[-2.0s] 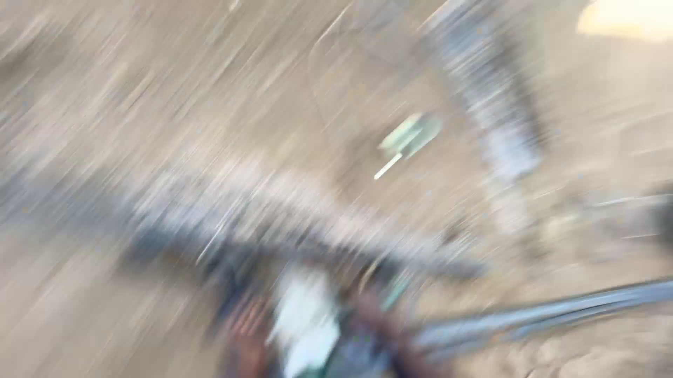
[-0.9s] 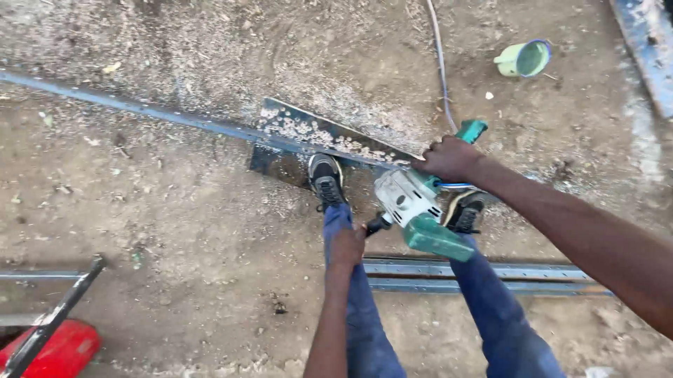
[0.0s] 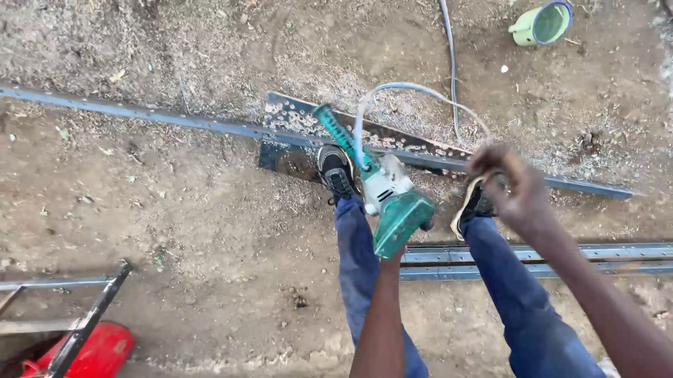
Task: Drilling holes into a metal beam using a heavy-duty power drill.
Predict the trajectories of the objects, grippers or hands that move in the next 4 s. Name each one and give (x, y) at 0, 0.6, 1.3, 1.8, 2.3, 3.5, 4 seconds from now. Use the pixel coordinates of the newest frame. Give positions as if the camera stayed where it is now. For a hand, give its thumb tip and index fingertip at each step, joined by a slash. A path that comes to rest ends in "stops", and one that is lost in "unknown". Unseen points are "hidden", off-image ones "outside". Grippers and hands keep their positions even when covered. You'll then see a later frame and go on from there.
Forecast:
green and silver power drill: (387, 194) (387, 192) (393, 209) (396, 209) (385, 206) (366, 184) (434, 245)
left hand: (413, 232)/(398, 217) (361, 222)/(349, 213) (355, 216)/(343, 189) (358, 222)/(345, 203) (342, 219)/(334, 204) (351, 216)/(346, 201) (378, 268)/(374, 250)
right hand: (466, 187)/(455, 170) (416, 216)/(412, 202) (427, 196)/(424, 191) (428, 197)/(423, 188) (420, 199)/(421, 186) (391, 150)/(397, 149) (470, 235)/(461, 213)

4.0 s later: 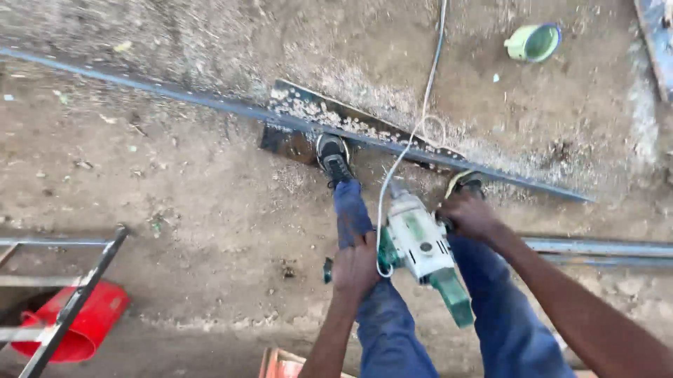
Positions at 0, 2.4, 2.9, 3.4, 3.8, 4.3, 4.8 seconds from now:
green and silver power drill: (420, 244) hidden outside outside outside outside outside

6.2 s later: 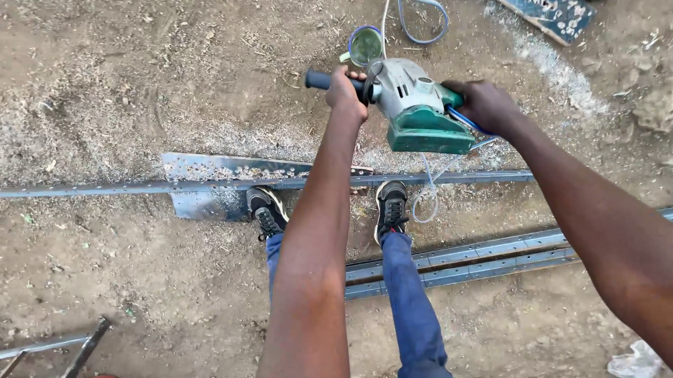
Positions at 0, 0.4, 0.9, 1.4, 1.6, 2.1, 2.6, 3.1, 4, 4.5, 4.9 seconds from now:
green and silver power drill: (410, 100) (413, 95) (386, 295) (346, 266) (339, 252) (331, 252) (334, 247) (332, 250) (329, 239) (333, 238) (339, 237)
left hand: (348, 67)/(348, 72) (350, 59)/(349, 64) (312, 261)/(315, 269) (283, 235)/(284, 245) (279, 227)/(280, 234) (270, 224)/(274, 233) (278, 224)/(282, 227) (279, 229)/(282, 231) (276, 233)/(282, 235) (280, 245)/(289, 245) (290, 251)/(302, 249)
right hand: (443, 105)/(440, 86) (450, 107)/(441, 84) (440, 293)/(422, 264) (389, 268)/(376, 245) (383, 260)/(372, 236) (370, 254)/(364, 232) (369, 248)/(362, 226) (373, 253)/(357, 222) (356, 240)/(343, 213) stops

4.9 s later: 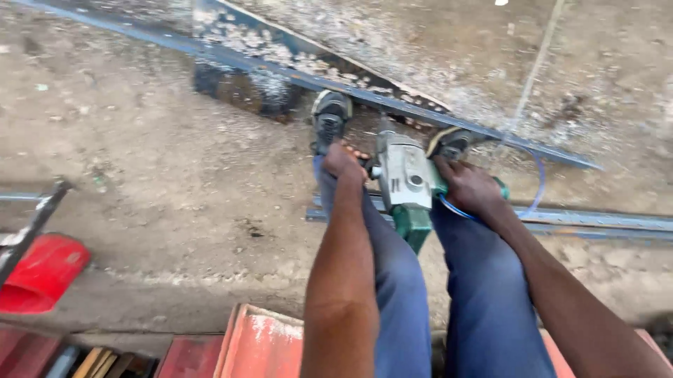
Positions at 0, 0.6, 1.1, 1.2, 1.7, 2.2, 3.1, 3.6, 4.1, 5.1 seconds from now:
green and silver power drill: (406, 178) (405, 176) (402, 176) (408, 169) (421, 169) (412, 167) (417, 165) (414, 166) (416, 149) (418, 169)
left hand: (334, 172)/(343, 172) (341, 183)/(353, 176) (352, 184)/(363, 171) (354, 183)/(363, 168) (345, 167)/(352, 151) (352, 166)/(357, 151) (354, 153)/(355, 143) (353, 150)/(351, 145) (350, 141)/(347, 141) (363, 115)/(363, 119)
right hand: (441, 190)/(437, 159) (444, 190)/(439, 156) (452, 187)/(439, 156) (453, 184)/(439, 153) (457, 178)/(447, 147) (453, 180)/(445, 147) (450, 180)/(446, 148) (451, 182)/(441, 146) (459, 151)/(442, 122) (440, 194)/(443, 163)

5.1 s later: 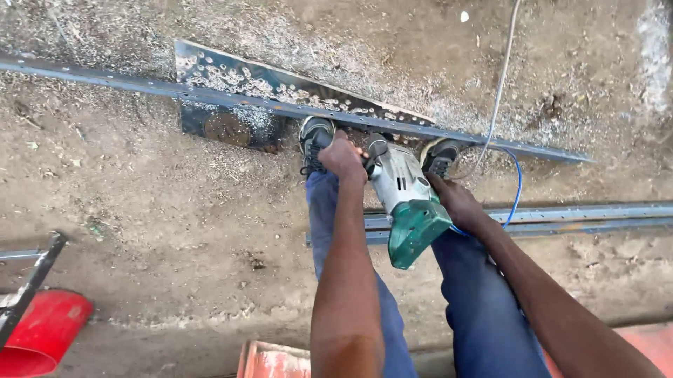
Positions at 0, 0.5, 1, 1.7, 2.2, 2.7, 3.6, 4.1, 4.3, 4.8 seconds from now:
green and silver power drill: (402, 184) (410, 189) (439, 232) (425, 201) (424, 203) (414, 204) (420, 200) (419, 202) (419, 199) (418, 192)
left hand: (341, 137)/(341, 140) (333, 163)/(342, 163) (373, 192)/(374, 201) (366, 170)/(363, 171) (363, 169)/(364, 172) (343, 176)/(348, 177) (347, 175)/(349, 179) (351, 171)/(355, 175) stops
right hand: (425, 206)/(425, 175) (463, 205)/(447, 175) (470, 244)/(457, 211) (453, 210)/(445, 182) (451, 214)/(447, 185) (453, 214)/(443, 185) (456, 211)/(446, 178) (456, 209)/(444, 175) stops

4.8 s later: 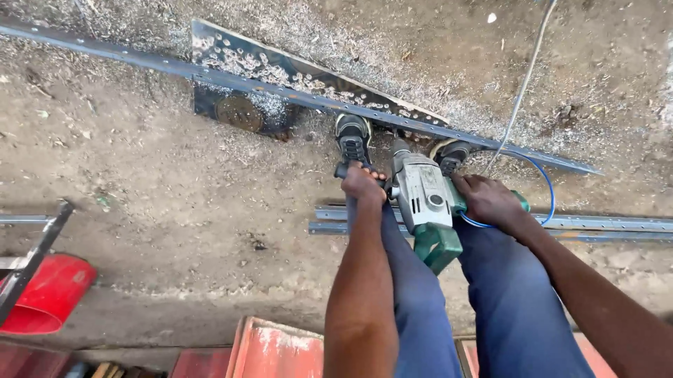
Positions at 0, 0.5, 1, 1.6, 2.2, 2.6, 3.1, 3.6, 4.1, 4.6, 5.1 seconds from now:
left hand: (356, 170)/(363, 172) (349, 173)/(355, 172) (354, 165)/(356, 170) (363, 169)/(369, 169) (362, 165)/(366, 166) (363, 163)/(364, 164) (346, 165)/(357, 167) (349, 165)/(360, 159) (350, 165)/(357, 161) (340, 168)/(346, 166) (347, 186)/(355, 179)
right hand: (456, 213)/(448, 180) (456, 211)/(448, 179) (457, 207)/(452, 179) (460, 207)/(457, 176) (457, 207)/(452, 177) (458, 208)/(454, 181) (460, 207)/(453, 180) (460, 205)/(453, 175) (463, 204)/(460, 172) (454, 207)/(456, 177) (453, 207)/(449, 181)

